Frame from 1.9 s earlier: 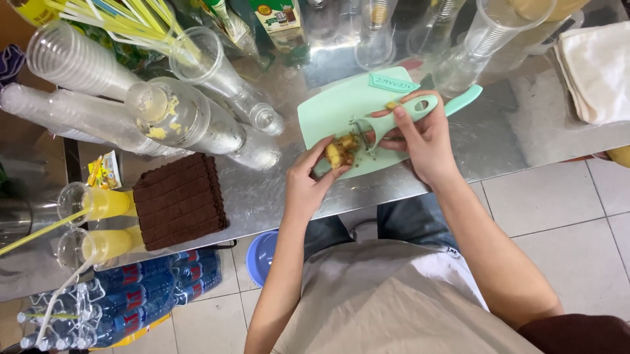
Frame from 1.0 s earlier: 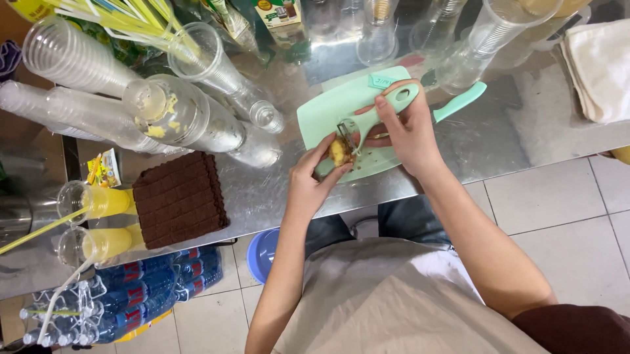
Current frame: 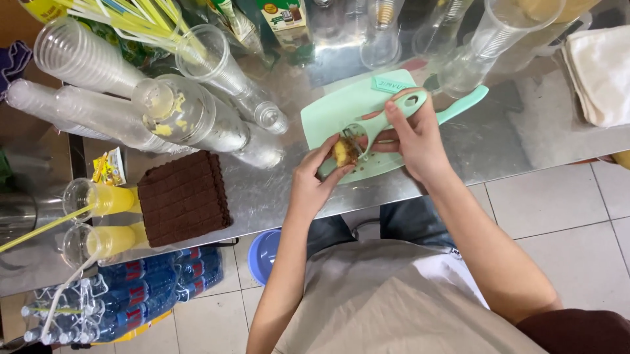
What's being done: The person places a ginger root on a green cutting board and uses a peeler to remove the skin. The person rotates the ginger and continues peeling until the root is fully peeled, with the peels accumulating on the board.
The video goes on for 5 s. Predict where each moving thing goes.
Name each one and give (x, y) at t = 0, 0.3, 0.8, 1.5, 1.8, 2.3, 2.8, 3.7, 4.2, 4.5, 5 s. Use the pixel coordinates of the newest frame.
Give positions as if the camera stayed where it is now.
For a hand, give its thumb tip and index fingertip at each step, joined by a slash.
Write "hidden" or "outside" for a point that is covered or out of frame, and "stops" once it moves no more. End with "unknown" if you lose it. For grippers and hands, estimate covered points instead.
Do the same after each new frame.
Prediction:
mint green peeler: (382, 120) (400, 116) (386, 126) (396, 123) (383, 128) (388, 125) (396, 130) (409, 119) (401, 117) (402, 124) (397, 125)
right hand: (388, 102)/(395, 99) (411, 101)/(416, 96) (388, 112)/(392, 103) (401, 117)/(405, 103) (386, 119)/(391, 107) (391, 116)/(396, 105) (405, 121)/(415, 113) (421, 109)/(430, 103) (410, 105)/(416, 99) (410, 111)/(418, 104) (406, 114)/(416, 106)

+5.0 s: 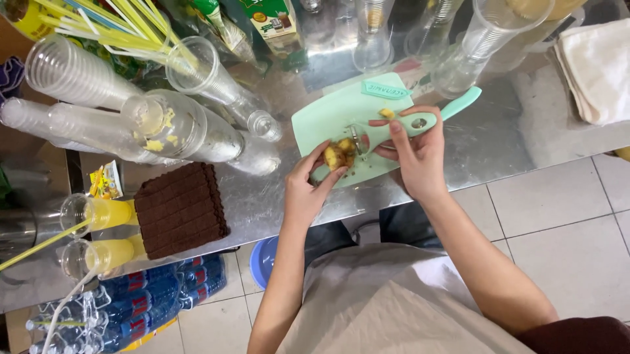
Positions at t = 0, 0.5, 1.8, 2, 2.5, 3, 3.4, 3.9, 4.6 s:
mint green peeler: (389, 131) (389, 132) (392, 130) (402, 136) (391, 153) (388, 157) (394, 146) (381, 159) (377, 162)
left hand: (345, 169)/(325, 140) (346, 169)/(325, 142) (345, 170)/(324, 138) (339, 168)/(318, 133) (339, 159)/(315, 131) (332, 154)/(305, 120) (352, 165)/(322, 136) (342, 166)/(311, 133) (342, 153)/(330, 133)
right hand: (397, 120)/(407, 111) (394, 125)/(405, 114) (391, 119)/(407, 113) (402, 131)/(423, 130) (391, 156)/(398, 139) (393, 158)/(396, 146) (394, 156)/(402, 134) (379, 168)/(381, 143) (379, 168)/(369, 157)

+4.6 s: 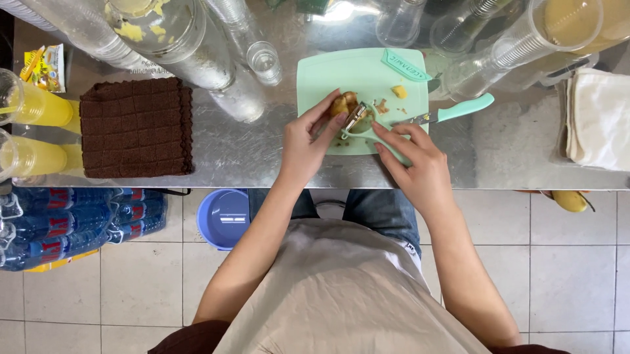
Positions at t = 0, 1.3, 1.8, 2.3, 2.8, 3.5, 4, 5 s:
ginger root: (344, 106) (358, 117) (358, 115) (358, 115) (359, 116) (357, 114) (357, 109) (360, 108)
mint green peeler: (380, 137) (389, 143) (390, 146) (391, 142) (390, 146) (385, 135) (387, 133) (391, 131)
left hand: (346, 116)/(339, 91) (352, 126)/(358, 103) (352, 127)/(357, 103) stops
right hand: (380, 144)/(375, 128) (388, 147)/(387, 135) (388, 149)/(389, 138) (390, 146)/(389, 136) (385, 150)/(384, 141) (382, 139)/(381, 127) (383, 137)/(382, 126) (386, 136)/(388, 118)

